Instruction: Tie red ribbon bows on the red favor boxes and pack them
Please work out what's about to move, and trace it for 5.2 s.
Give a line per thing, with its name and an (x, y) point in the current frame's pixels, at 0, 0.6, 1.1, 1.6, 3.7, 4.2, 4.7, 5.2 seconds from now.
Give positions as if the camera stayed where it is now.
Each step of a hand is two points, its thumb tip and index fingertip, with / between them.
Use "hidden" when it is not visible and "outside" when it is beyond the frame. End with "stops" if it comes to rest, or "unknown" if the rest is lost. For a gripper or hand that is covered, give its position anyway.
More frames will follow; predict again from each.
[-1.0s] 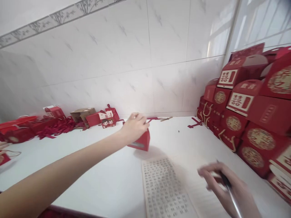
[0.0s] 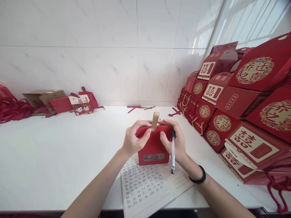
clear pen with black grip: (173, 151) (170, 151) (173, 151) (171, 150) hidden hidden (213, 162) (199, 175)
red window box with gold strap handle: (153, 146) (153, 148) (154, 148) (155, 148) hidden outside hidden hidden
left hand: (148, 130)/(150, 126) (153, 131)/(159, 126) (152, 130)/(157, 127) (152, 128)/(149, 129) unknown
right hand: (162, 131)/(163, 123) (161, 129)/(162, 128) stops

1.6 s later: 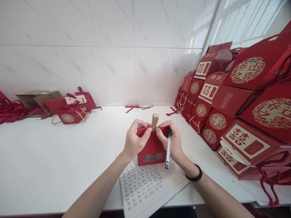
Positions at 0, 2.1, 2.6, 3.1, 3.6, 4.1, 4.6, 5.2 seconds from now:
clear pen with black grip: (169, 148) hidden hidden (209, 159) (195, 172) (204, 181) (204, 180) (201, 181)

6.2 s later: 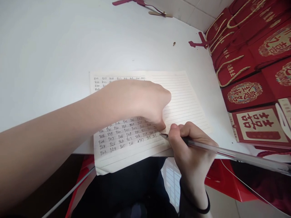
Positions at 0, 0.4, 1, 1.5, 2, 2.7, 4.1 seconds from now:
clear pen with black grip: (225, 152) (225, 152) (227, 154) (227, 153) (227, 153) (227, 152) (231, 153)
left hand: (159, 126)/(151, 118) (159, 125)/(149, 118) (159, 123)/(152, 117) (158, 122)/(152, 117) (160, 117)/(152, 116) (160, 112)/(148, 115) (163, 106)/(154, 112)

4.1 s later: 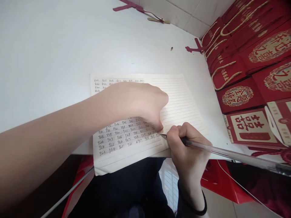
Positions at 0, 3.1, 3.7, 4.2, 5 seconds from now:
red favor box with ribbon bow and gold cord handles: hidden (124, 173) (154, 173) (147, 162) hidden
left hand: (161, 108)/(152, 113) (94, 188)/(115, 114) unknown

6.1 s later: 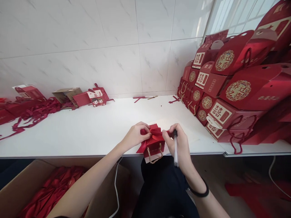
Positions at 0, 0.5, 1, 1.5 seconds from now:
clear pen with black grip: (176, 148) (192, 160) (178, 137) (175, 131)
left hand: (151, 134)/(149, 136) (151, 135)/(151, 137) (141, 132)/(142, 128) (141, 129)/(139, 136)
right hand: (165, 130)/(172, 133) (176, 141)/(184, 145) (162, 127)/(168, 127) (158, 124)/(164, 126)

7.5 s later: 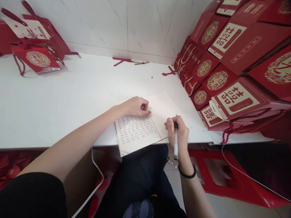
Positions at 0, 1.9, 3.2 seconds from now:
clear pen with black grip: (176, 139) (148, 129) hidden
open lined notebook with handwritten numbers: (150, 123) (147, 111) (148, 111)
left hand: (149, 114)/(143, 113) (133, 132)/(149, 109) (129, 129)/(150, 109)
right hand: (169, 118)/(169, 125) (138, 126)/(140, 136) unknown

